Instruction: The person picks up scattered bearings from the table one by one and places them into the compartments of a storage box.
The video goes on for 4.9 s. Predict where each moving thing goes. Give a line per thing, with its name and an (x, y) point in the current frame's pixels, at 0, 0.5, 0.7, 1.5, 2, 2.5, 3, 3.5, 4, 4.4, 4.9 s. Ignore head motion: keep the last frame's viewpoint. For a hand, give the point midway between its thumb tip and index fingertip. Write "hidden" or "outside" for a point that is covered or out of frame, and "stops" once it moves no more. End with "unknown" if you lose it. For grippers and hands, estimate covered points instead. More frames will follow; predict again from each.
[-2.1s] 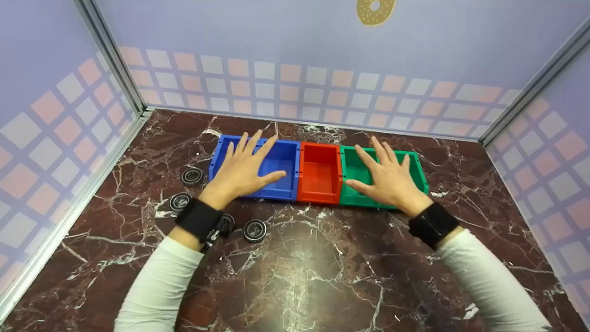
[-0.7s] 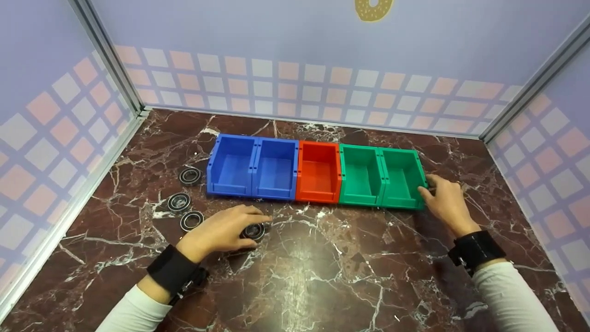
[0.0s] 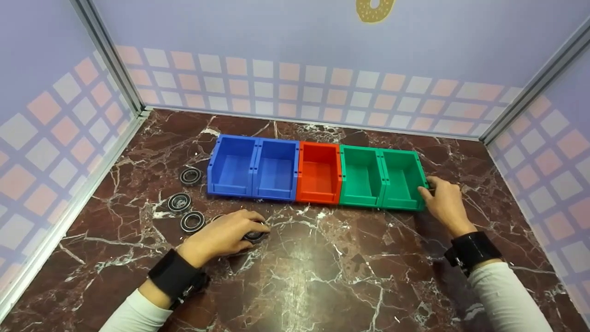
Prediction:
black and silver ball bearing: (254, 232) (255, 232) (255, 232) (254, 232) (253, 230) (254, 218) (249, 197) (245, 182) (239, 166) (236, 159) (234, 157)
left hand: (259, 234) (259, 234) (258, 234) (258, 233) (257, 230) (258, 221) (255, 201) (250, 184) (245, 165) (241, 158) (240, 154)

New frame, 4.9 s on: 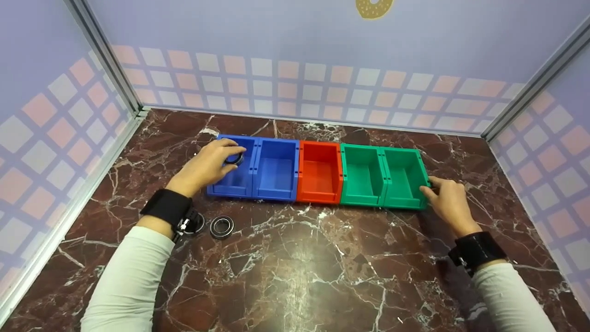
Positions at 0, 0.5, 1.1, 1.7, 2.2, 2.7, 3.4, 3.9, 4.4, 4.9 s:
black and silver ball bearing: (233, 158) (234, 159) (237, 162) (239, 165) (239, 167) stops
left hand: (239, 154) (238, 156) (242, 158) (243, 160) (243, 164) (242, 167) (239, 171) (239, 171) (241, 168) (237, 170)

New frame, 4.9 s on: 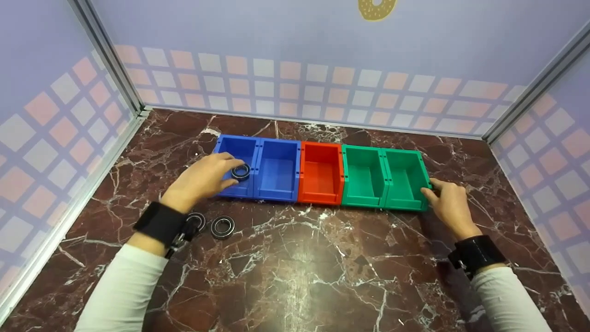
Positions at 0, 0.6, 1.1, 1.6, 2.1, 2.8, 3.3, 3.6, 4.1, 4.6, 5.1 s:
black and silver ball bearing: (222, 227) (222, 227) (222, 227) (222, 227) (222, 227) (223, 228) (224, 229) (223, 229) (225, 229) (232, 225) (238, 223)
left hand: (238, 171) (236, 196) (236, 216) (232, 225) (229, 228) (228, 228) (229, 228) (229, 228) (230, 227) (235, 225) (242, 223)

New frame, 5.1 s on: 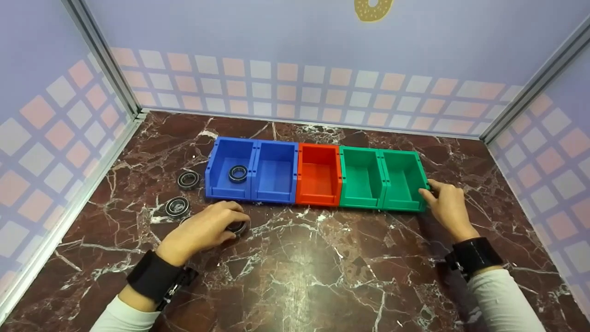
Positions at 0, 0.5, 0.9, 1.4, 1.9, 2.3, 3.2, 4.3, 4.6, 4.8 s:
black and silver ball bearing: (236, 225) (245, 221) (252, 217) (258, 213) (265, 207) (269, 197) (274, 179) (272, 165) stops
left hand: (239, 225) (250, 222) (257, 220) (262, 217) (268, 212) (272, 202) (279, 183) (279, 165) stops

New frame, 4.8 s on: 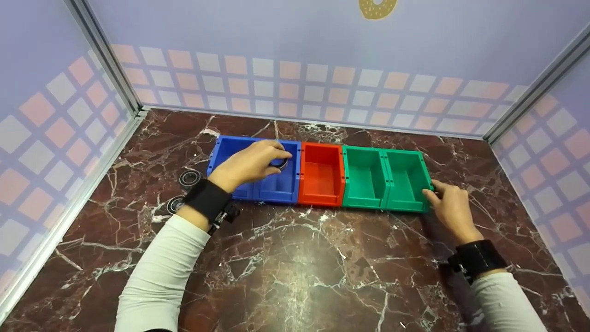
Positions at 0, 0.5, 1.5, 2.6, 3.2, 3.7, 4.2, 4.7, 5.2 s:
black and silver ball bearing: (277, 161) (276, 162) (278, 168) (282, 174) stops
left hand: (284, 162) (283, 163) (283, 166) (283, 175) stops

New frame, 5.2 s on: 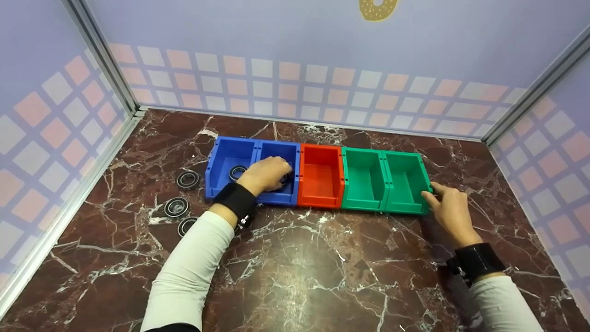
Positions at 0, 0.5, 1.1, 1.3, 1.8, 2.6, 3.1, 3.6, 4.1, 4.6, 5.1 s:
black and silver ball bearing: (188, 226) (188, 226) (188, 226) (188, 226) (188, 226) (188, 226) (194, 230) (194, 230) (193, 230) (195, 229) (201, 228)
left hand: (281, 177) (283, 172) (261, 173) (248, 179) (224, 201) (207, 224) (202, 226) (196, 227) (197, 228) (197, 227) (204, 228)

